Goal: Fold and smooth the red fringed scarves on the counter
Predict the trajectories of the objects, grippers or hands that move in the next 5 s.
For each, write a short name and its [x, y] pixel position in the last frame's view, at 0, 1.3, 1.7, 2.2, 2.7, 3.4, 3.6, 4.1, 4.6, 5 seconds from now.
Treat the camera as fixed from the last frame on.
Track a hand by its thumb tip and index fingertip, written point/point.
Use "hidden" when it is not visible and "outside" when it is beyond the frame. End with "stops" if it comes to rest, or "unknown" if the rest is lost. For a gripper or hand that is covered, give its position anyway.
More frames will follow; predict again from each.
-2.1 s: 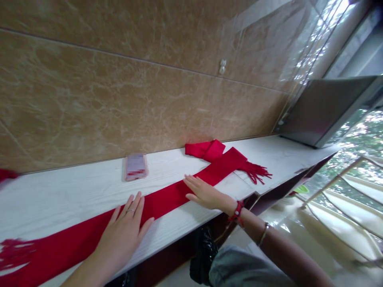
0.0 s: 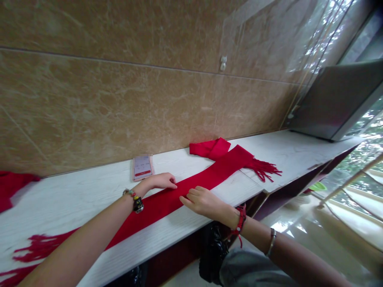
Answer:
long red fringed scarf: [168, 201] [226, 158] [223, 163] [223, 164] [231, 160] [208, 170] [210, 169] [207, 162] [175, 170] [163, 178]
left hand: [176, 189]/[175, 190] [237, 140]/[238, 135] [229, 152]/[225, 149] [222, 160]/[220, 153] [235, 176]/[227, 156] [237, 173]/[229, 155] [234, 163]/[232, 154] [226, 158]/[227, 156] [166, 178]/[172, 172] [154, 191]/[152, 173]
right hand: [188, 202]/[183, 200] [253, 145]/[245, 141] [254, 153]/[242, 148] [252, 151]/[243, 149] [246, 163]/[235, 154] [242, 160]/[232, 153] [244, 162]/[235, 152] [240, 162]/[232, 153] [186, 182]/[179, 169] [178, 169]/[174, 162]

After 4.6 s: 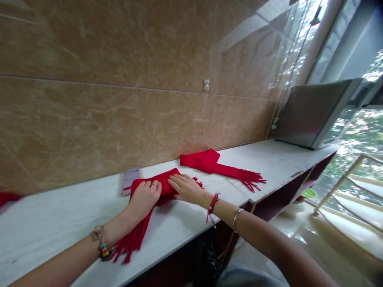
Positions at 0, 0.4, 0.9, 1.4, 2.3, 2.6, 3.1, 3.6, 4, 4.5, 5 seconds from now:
long red fringed scarf: [163, 183] [151, 192] [158, 190] [143, 197] [138, 198] [139, 197] [142, 196] [143, 197] [143, 196] [127, 203] [146, 197]
left hand: [153, 192]/[160, 185] [140, 206]/[139, 187] [131, 206]/[144, 186] [132, 214]/[131, 186] [122, 221]/[123, 203] [103, 213]/[116, 202] [106, 208]/[116, 205] [112, 211]/[124, 207] [110, 215]/[124, 199] [78, 226]/[89, 220] [67, 227]/[75, 217]
right hand: [174, 195]/[167, 182] [166, 182]/[162, 175] [181, 179]/[175, 175] [153, 195]/[149, 187] [157, 198]/[148, 194] [158, 198]/[150, 193] [161, 195]/[153, 192] [159, 197]/[160, 199] [157, 206]/[158, 202] [132, 213]/[132, 196] [95, 227]/[97, 228]

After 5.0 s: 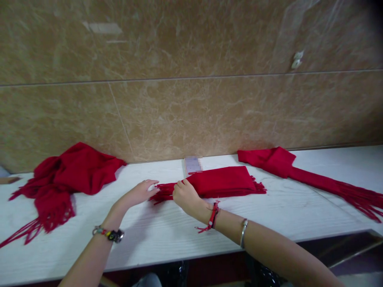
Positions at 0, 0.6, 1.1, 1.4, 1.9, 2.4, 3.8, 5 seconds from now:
long red fringed scarf: [212, 183] [213, 182] [218, 177] [225, 180] [215, 180] [215, 181] [184, 187] [194, 183]
left hand: [159, 189]/[160, 183] [177, 183]/[174, 186] [217, 144]/[218, 150] [221, 169]/[222, 165] [210, 198]/[209, 172] [210, 197]/[212, 174] [176, 201]/[178, 176] [172, 190]/[185, 176]
right hand: [176, 195]/[176, 196] [175, 195]/[176, 197] [231, 163]/[232, 164] [246, 171]/[248, 161] [228, 194]/[219, 174] [232, 192]/[219, 175] [200, 200]/[190, 178] [221, 187]/[220, 179]

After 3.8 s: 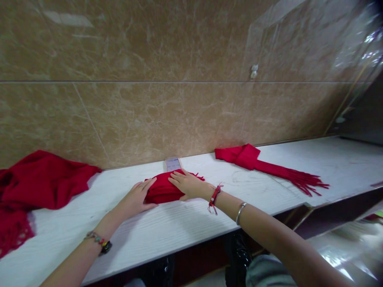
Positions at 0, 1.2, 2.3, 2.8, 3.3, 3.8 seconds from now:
long red fringed scarf: [164, 188] [174, 184] [155, 186] [145, 190] [136, 190] [142, 189]
left hand: [156, 204]/[158, 178] [153, 193]/[165, 177] [124, 194]/[138, 180] [115, 201]/[122, 184] [177, 197]/[178, 184] [182, 193]/[184, 185]
right hand: [180, 199]/[169, 180] [199, 185]/[197, 177] [198, 196]/[187, 195] [216, 190]/[205, 190] [190, 198]/[185, 187] [212, 180]/[208, 174]

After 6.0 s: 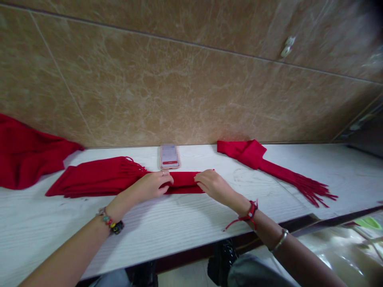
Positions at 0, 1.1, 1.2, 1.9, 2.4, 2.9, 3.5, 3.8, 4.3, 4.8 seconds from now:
long red fringed scarf: [120, 177] [122, 178] [121, 178] [123, 178] [123, 178] [121, 178] [125, 184] [118, 181] [114, 180] [125, 182]
left hand: [168, 186]/[172, 187] [175, 187]/[176, 187] [176, 188]/[181, 181] [175, 192]/[179, 178] [176, 192]/[179, 178] unknown
right hand: [197, 184]/[195, 185] [200, 195]/[197, 198] [199, 192]/[194, 192] [218, 189]/[214, 177] [234, 188]/[233, 193] [220, 192]/[219, 198] [171, 172]/[166, 172] [117, 163]/[123, 157] [109, 158]/[111, 160] [170, 165]/[171, 165]

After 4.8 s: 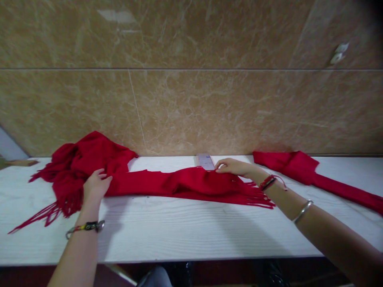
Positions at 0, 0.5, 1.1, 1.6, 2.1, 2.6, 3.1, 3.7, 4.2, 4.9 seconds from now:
left hand: [112, 173]/[104, 168] [161, 183]/[163, 174] [218, 194]/[220, 183] [219, 198]/[223, 186] [222, 202]/[225, 189] [223, 203]/[228, 192] [228, 193]/[230, 189] [230, 194]/[235, 187] stops
right hand: [215, 171]/[214, 171] [232, 172]/[227, 167] [238, 185]/[233, 172] [242, 185]/[234, 174] [243, 187]/[236, 178] [254, 198]/[246, 200] [262, 185]/[254, 187] [260, 182]/[252, 183] [272, 179]/[266, 182] [263, 186]/[255, 189]

